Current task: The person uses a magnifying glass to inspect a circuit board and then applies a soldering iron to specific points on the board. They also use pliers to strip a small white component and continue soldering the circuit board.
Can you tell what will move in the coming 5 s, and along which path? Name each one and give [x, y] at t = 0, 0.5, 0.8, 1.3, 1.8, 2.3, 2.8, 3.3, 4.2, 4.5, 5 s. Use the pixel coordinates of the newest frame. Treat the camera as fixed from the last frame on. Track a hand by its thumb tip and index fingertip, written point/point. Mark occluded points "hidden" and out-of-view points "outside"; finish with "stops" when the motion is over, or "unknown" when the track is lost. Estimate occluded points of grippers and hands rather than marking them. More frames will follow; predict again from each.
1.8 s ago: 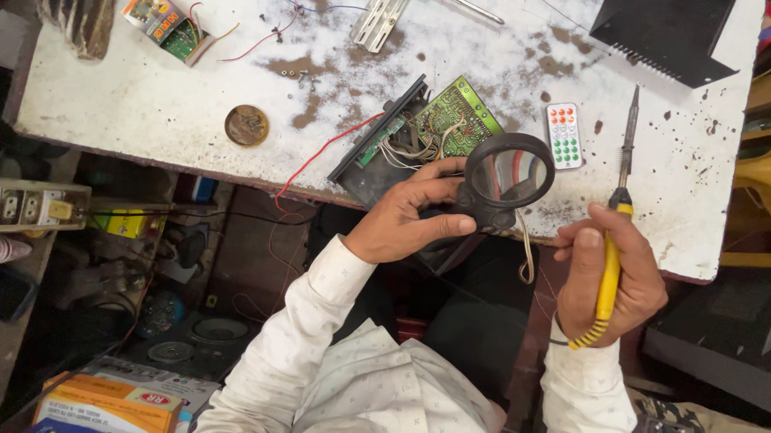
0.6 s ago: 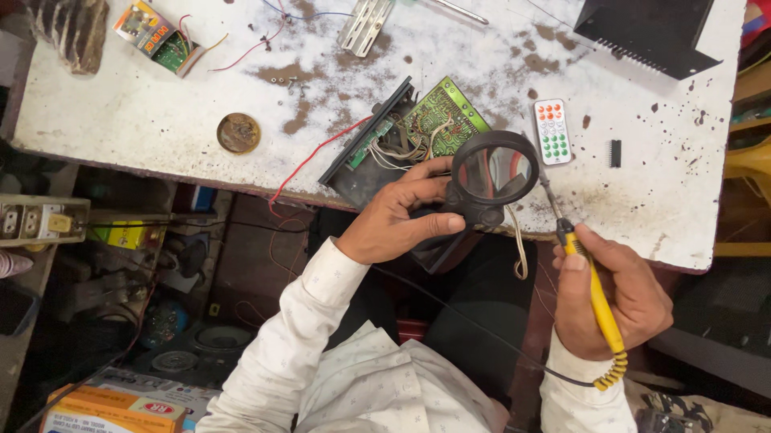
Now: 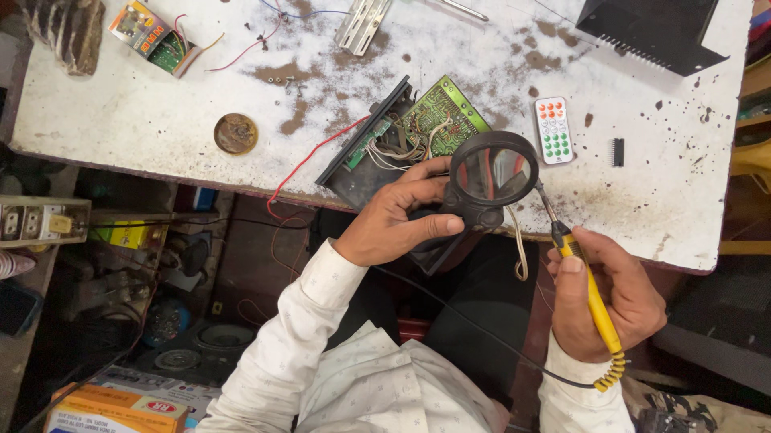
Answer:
yellow soldering iron: [572, 253] [567, 253] [556, 255] [535, 248] [531, 248] [523, 246] [548, 246] [525, 247] [552, 247] [532, 253] [526, 254]
left hand: [457, 230]/[469, 202] [460, 229]/[473, 205] [462, 229]/[474, 205] [464, 227]/[471, 206] [464, 220]/[472, 201] [465, 220]/[470, 206] [464, 218]/[454, 208] [465, 219]/[463, 208] [468, 224]/[475, 205] stops
right hand: [579, 252]/[578, 237] [573, 251]/[571, 240] [555, 253]/[557, 239] [529, 245]/[530, 223] [523, 247]/[521, 225] [514, 246]/[512, 227] [538, 242]/[541, 223] [517, 246]/[516, 228] [548, 245]/[551, 229] [529, 252]/[530, 236] [521, 253]/[521, 238]

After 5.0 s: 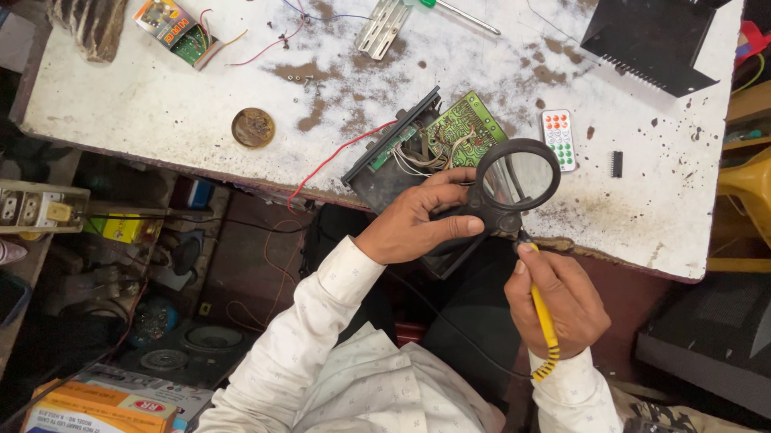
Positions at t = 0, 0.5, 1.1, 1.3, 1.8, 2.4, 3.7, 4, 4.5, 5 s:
yellow soldering iron: [531, 259] [545, 250] [622, 255] [631, 245] [619, 245] [597, 252] [548, 262] [540, 264] [533, 264] [560, 257]
left hand: [475, 229]/[487, 210] [477, 225]/[469, 217] [481, 233]/[476, 220] [480, 234]/[477, 222] [479, 237]/[472, 225] [480, 237]/[487, 218] [480, 236]/[479, 221] [480, 234]/[473, 220] [478, 231]/[476, 219] [480, 226]/[479, 218]
right hand: [526, 258]/[528, 243] [531, 250]/[536, 237] [636, 246]/[619, 247] [648, 225]/[627, 236] [634, 221]/[622, 244] [611, 232]/[602, 255] [545, 257]/[553, 255] [535, 260]/[543, 256] [527, 265]/[529, 253] [545, 260]/[550, 246]

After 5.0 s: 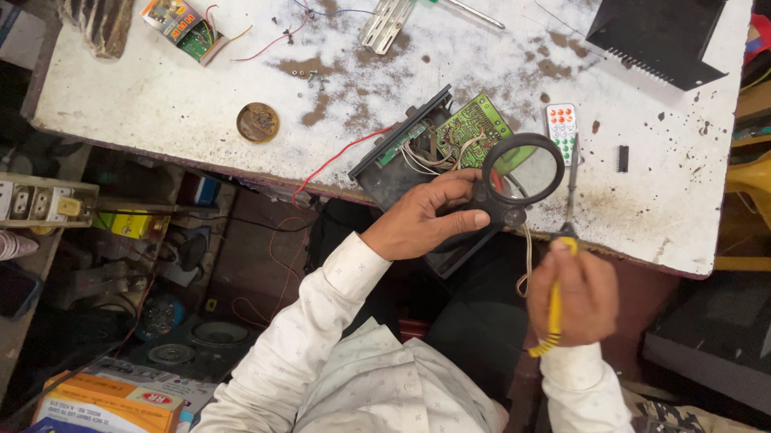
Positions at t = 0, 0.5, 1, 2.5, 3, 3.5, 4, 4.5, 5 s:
black magnifying glass: [513, 184] [518, 188] [517, 185] [516, 189] [517, 189] [515, 187] [514, 187] [492, 183] [484, 181]
yellow soldering iron: [564, 253] [540, 260] [522, 263] [629, 229] [639, 219] [636, 221] [645, 239] [645, 303] [647, 304]
left hand: [482, 222]/[482, 214] [484, 226]/[475, 217] [484, 223]/[483, 216] [481, 228]/[482, 210] [483, 231]/[479, 218] [480, 227]/[494, 208] [476, 225]/[476, 210] [460, 225]/[467, 213] [456, 222]/[464, 210]
right hand: [548, 256]/[553, 241] [534, 265]/[536, 251] [515, 264]/[512, 254] [640, 214]/[628, 227] [653, 205]/[638, 216] [648, 205]/[644, 216] [681, 240]/[660, 230] [656, 320]/[660, 300] [666, 315]/[658, 302]

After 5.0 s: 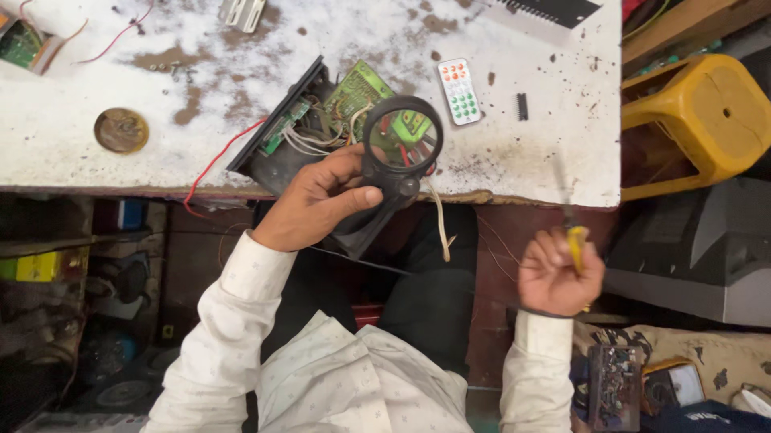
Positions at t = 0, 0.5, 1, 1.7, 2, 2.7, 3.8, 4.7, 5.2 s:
black magnifying glass: [396, 150] [418, 152] [424, 153] stops
yellow soldering iron: [576, 241] [545, 199] [541, 179] [543, 170] [544, 169] [539, 175] [513, 219] [483, 212] [474, 214]
left hand: [376, 198]/[383, 184] [392, 199]/[396, 179] [396, 201]/[393, 192] [396, 201]/[390, 191] [396, 200]/[390, 192] [397, 201]/[392, 191] [392, 197]/[398, 178] [396, 198]/[394, 186] [396, 199]/[392, 186]
right hand: [593, 247]/[584, 237] [551, 200]/[554, 188] [549, 175]/[541, 175] [557, 163]/[548, 169] [556, 164]/[549, 171] [547, 167]/[540, 172] [525, 221]/[524, 214] [488, 209]/[490, 202] [475, 213]/[480, 200]

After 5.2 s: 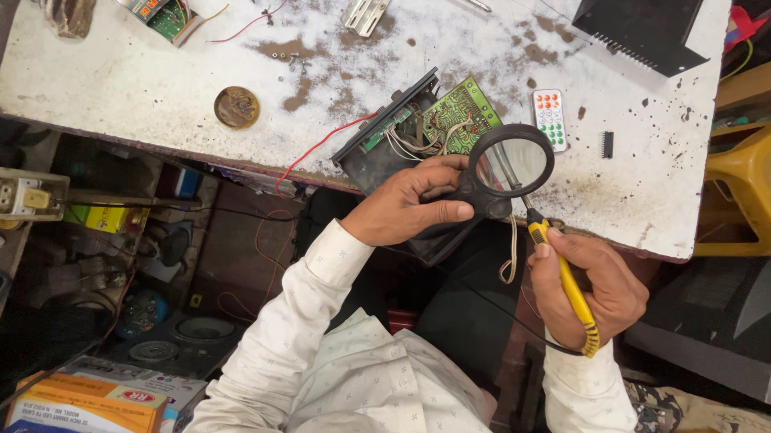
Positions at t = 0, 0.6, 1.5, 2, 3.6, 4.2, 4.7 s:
black magnifying glass: [501, 173] [502, 175] [500, 173] [500, 173] [124, 60] [36, 146] [36, 146]
yellow soldering iron: [545, 243] [562, 239] [608, 213] [617, 203] hidden hidden hidden
left hand: [465, 215]/[459, 202] [467, 215]/[460, 205] [466, 214]/[462, 205] [466, 214]/[462, 203] [164, 95]/[116, 75] [356, 175]/[356, 153] [342, 187]/[342, 164]
right hand: [546, 242]/[553, 231] [571, 236]/[570, 232] [626, 209]/[613, 214] [634, 195]/[626, 208] unknown

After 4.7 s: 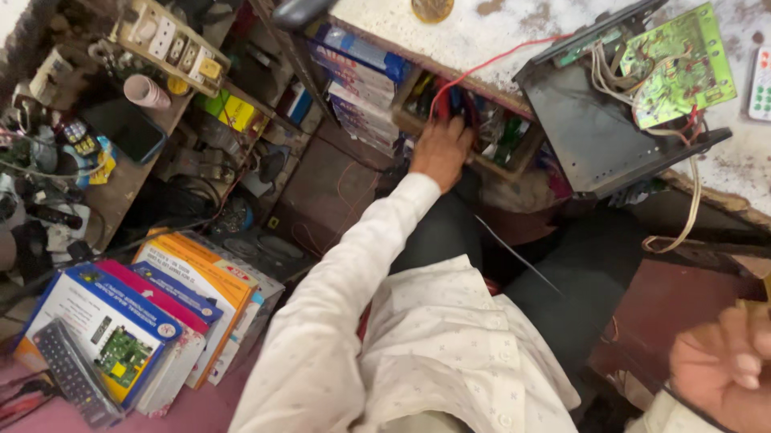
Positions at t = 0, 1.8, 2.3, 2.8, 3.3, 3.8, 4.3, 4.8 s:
wooden tool drawer: [470, 126] [459, 144] stops
blue-handled pliers: hidden hidden hidden hidden hidden [523, 184] [504, 166] [501, 168]
right hand: outside [463, 141]/[451, 107] [469, 148]/[457, 118] [490, 128]/[478, 110] [524, 122]/[522, 116] [532, 182]/[527, 170] [494, 165]/[498, 155] [483, 81]/[491, 71]

